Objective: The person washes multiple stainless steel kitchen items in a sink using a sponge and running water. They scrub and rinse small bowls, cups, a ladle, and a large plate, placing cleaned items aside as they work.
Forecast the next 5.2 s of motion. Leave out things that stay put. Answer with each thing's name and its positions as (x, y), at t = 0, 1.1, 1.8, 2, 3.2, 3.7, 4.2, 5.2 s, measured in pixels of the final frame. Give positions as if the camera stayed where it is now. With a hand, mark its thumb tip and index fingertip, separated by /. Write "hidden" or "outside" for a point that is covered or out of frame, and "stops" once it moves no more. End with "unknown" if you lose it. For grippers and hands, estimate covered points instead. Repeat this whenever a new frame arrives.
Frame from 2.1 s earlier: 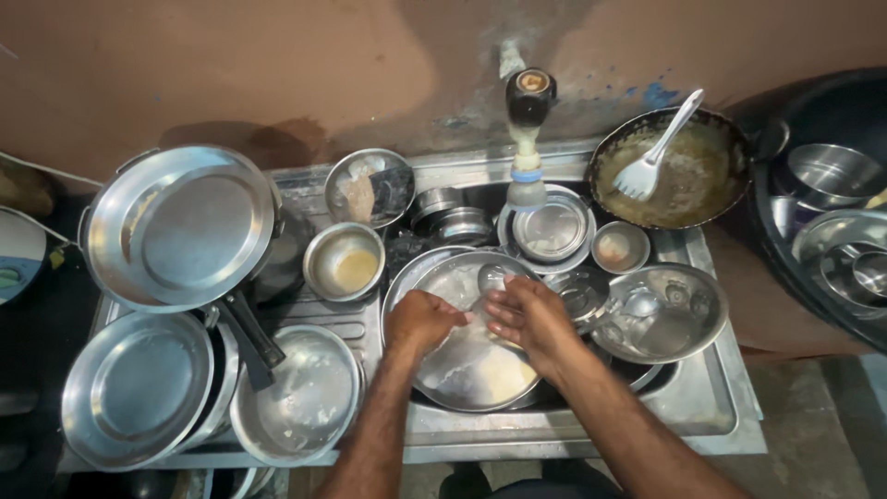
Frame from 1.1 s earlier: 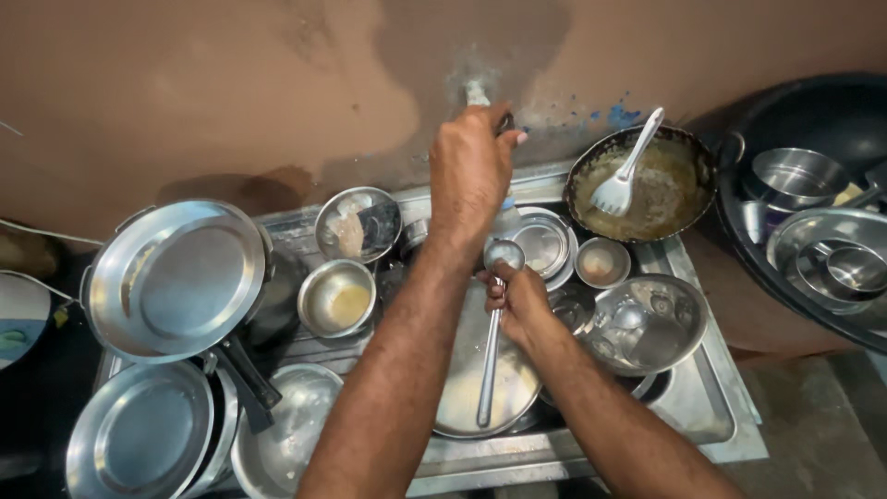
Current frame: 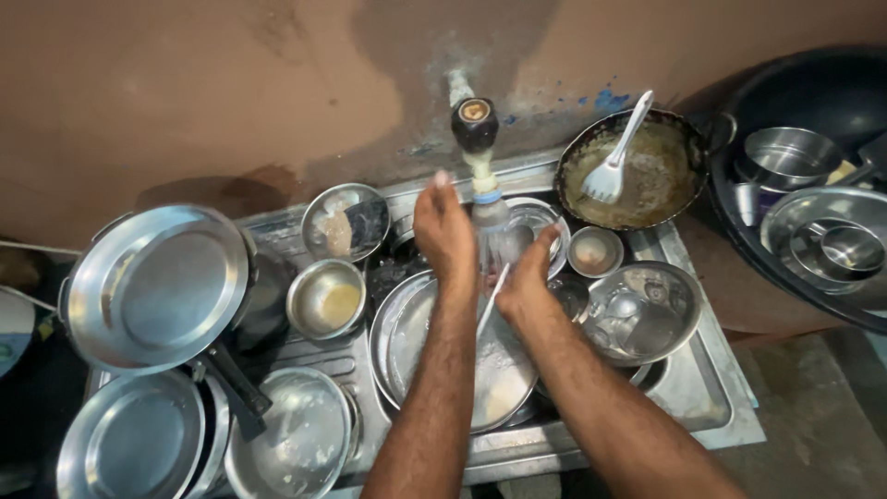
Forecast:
small steel ladle: (492, 299) (462, 319) (422, 309) (418, 315) (466, 318) (477, 325) (472, 322) (470, 324)
dark scouring pad: (366, 222) (366, 222) (347, 219) (354, 219) (458, 252) (476, 261) (522, 256) (475, 253)
left hand: (442, 176)/(440, 179) (460, 317)/(464, 324) (423, 315)/(435, 312) (418, 319)/(436, 317) (473, 325)/(487, 339) (480, 327)/(494, 348) (464, 321)/(479, 352) (458, 312)/(469, 358)
right hand: (545, 217)/(493, 225) (486, 256)/(480, 258) (349, 227)/(375, 189) (366, 216)/(384, 186) (486, 286)/(465, 262) (489, 283)/(468, 260) (534, 260)/(531, 247) (482, 264)/(478, 236)

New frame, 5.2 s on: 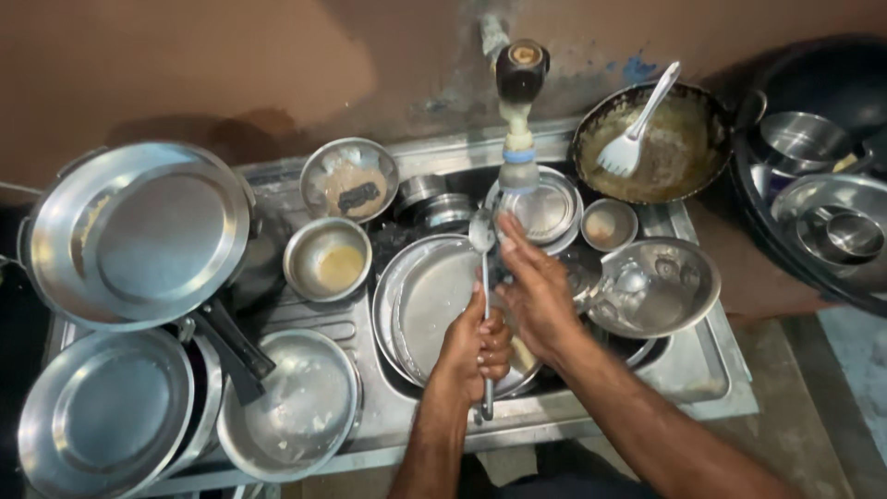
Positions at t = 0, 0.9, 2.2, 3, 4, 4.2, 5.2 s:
small steel ladle: (486, 302) (476, 267) (478, 252) (454, 247) (439, 306) (443, 320) (577, 308)
dark scouring pad: (499, 229) (496, 262) (484, 263) (503, 318) (440, 233) (393, 194) (361, 194)
black tap knob: (521, 69) (521, 69) (521, 69) (521, 69) (521, 69) (521, 69) (537, 81)
left hand: (474, 290)/(484, 337) (467, 269)/(494, 308) (437, 158)/(457, 168) (383, 142)/(404, 148) (329, 254)/(356, 238) (332, 258)/(361, 243) (550, 104)/(524, 58)
right hand: (509, 240)/(501, 212) (503, 259)/(492, 244) (484, 276)/(477, 270) (504, 322)/(499, 311) (444, 198)/(429, 220) (406, 157)/(387, 183) (539, 251)/(528, 240)

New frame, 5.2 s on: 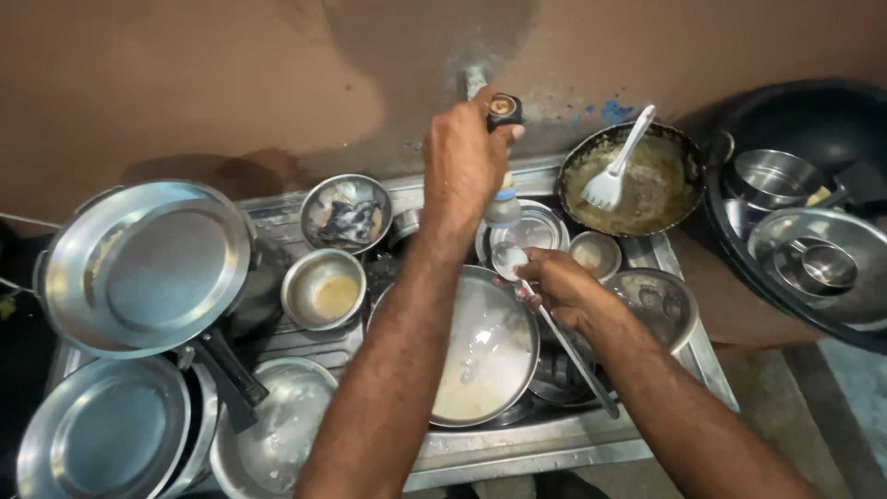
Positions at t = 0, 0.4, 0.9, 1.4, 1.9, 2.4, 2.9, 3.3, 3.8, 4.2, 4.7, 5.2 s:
small steel ladle: (552, 323) (550, 315) (541, 300) (482, 237) (518, 260) (568, 276) (557, 292) (557, 283) (553, 276) (471, 237) (392, 249) (417, 276)
left hand: (514, 135)/(491, 94) (489, 242)/(501, 240) (484, 238)/(485, 226) (404, 199)/(403, 193) (454, 234)/(450, 215) (511, 205)/(521, 208) (482, 210)/(505, 210) (482, 227)/(513, 219) (480, 215)/(500, 202) (389, 186)/(410, 173) (289, 207)/(318, 189) (321, 233)/(346, 215)
right hand: (516, 268)/(507, 258) (516, 264)/(498, 248) (526, 253)/(512, 233) (532, 258)/(523, 273) (533, 274)/(526, 275) (580, 291)/(572, 299) (563, 284)/(548, 299) (572, 290)/(566, 291) (576, 273)/(567, 284) (559, 247)/(538, 261) (477, 224)/(479, 239) (490, 248)/(497, 235)

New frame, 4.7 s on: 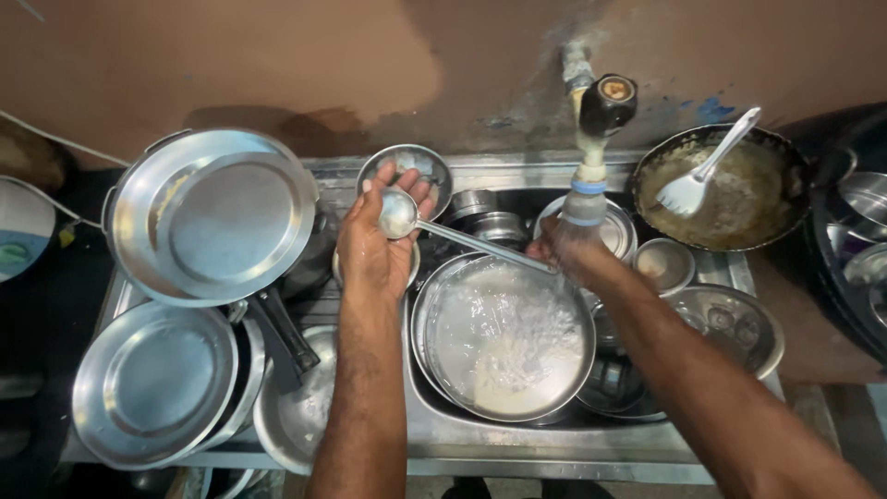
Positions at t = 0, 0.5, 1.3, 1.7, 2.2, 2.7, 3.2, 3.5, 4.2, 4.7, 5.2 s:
small steel ladle: (464, 238) (483, 269) (641, 290) (640, 301) (607, 299) (633, 319) (550, 266) (534, 268) (588, 277) (623, 283) (721, 247)
black tap knob: (608, 104) (608, 104) (608, 104) (608, 104) (608, 104) (608, 104) (608, 104) (608, 104) (625, 95) (595, 96) (595, 96)
left hand: (365, 183)/(393, 166) (391, 213)/(414, 196) (565, 203)/(570, 206) (586, 185)/(583, 190) (580, 250)/(579, 240) (620, 215)/(625, 208) (507, 179)/(510, 165) (469, 194)/(471, 175) (723, 82)/(643, 53) (502, 118)/(520, 97) (612, 233)/(615, 209)
right hand: (544, 219)/(543, 236) (559, 248)/(566, 234) (629, 286)/(624, 292) (626, 300)/(621, 305) (594, 275)/(587, 288) (625, 269)/(604, 280) (569, 216)/(546, 237) (536, 223)/(543, 234) (588, 227)/(565, 224) (623, 226)/(604, 230) (673, 205)/(643, 222)

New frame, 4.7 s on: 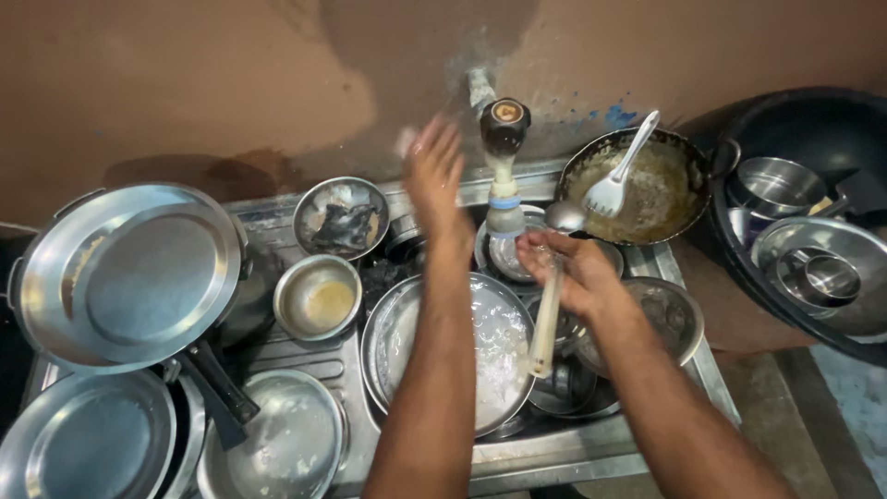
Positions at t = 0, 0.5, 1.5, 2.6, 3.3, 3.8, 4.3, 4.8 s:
small steel ladle: (552, 284) (610, 244) (591, 244) hidden (801, 218) stops
large rimmed steel plate: (457, 355) (457, 355) (457, 355) (457, 355) (462, 343) (495, 342) (515, 344) (501, 334)
left hand: (416, 139)/(436, 118) (542, 238)/(544, 215) (575, 244)/(578, 231) (636, 260)/(624, 252) (398, 303)/(393, 295) (402, 315)/(400, 311) (425, 321)/(431, 307) (403, 286)/(410, 326)
right hand: (550, 231)/(533, 235) (573, 209)/(552, 226) (580, 204)/(554, 204) (839, 207)/(852, 196) (529, 313)/(532, 310) (565, 305)/(569, 308) (596, 326)/(593, 341) (581, 330)/(571, 347)

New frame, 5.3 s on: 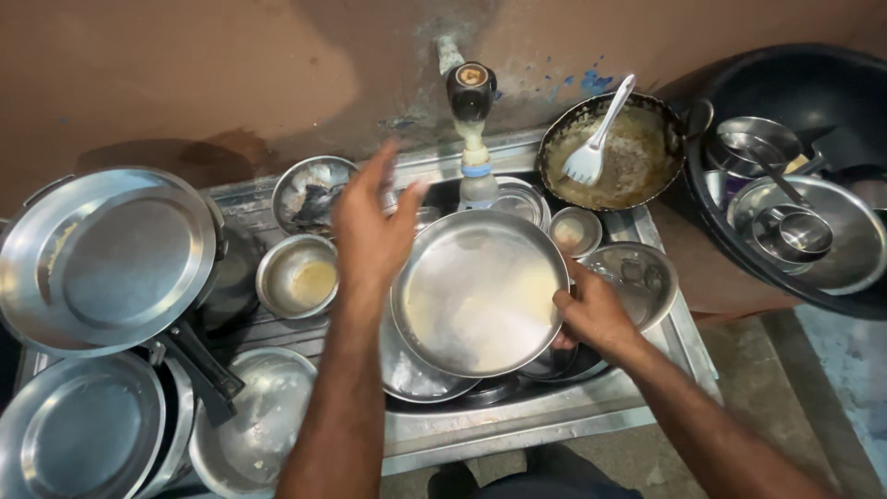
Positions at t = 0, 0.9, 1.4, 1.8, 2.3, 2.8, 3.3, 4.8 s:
large rimmed steel plate: (481, 292) (518, 250) (487, 244) (454, 277) (444, 299) (535, 249) (473, 282) (482, 298)
left hand: (420, 191)/(391, 148) (428, 271)/(436, 262) (435, 275)/(404, 235) (446, 317)/(434, 319) (347, 277)/(370, 273) (445, 227)/(465, 229) (387, 242)/(409, 247) (514, 87)/(470, 32)
right hand: (558, 294)/(549, 258) (585, 282)/(592, 243) (559, 268)/(554, 247) (538, 232)/(534, 258) (509, 255)/(510, 245) (611, 217)/(608, 208) (553, 253)/(552, 248) (527, 328)/(509, 332)

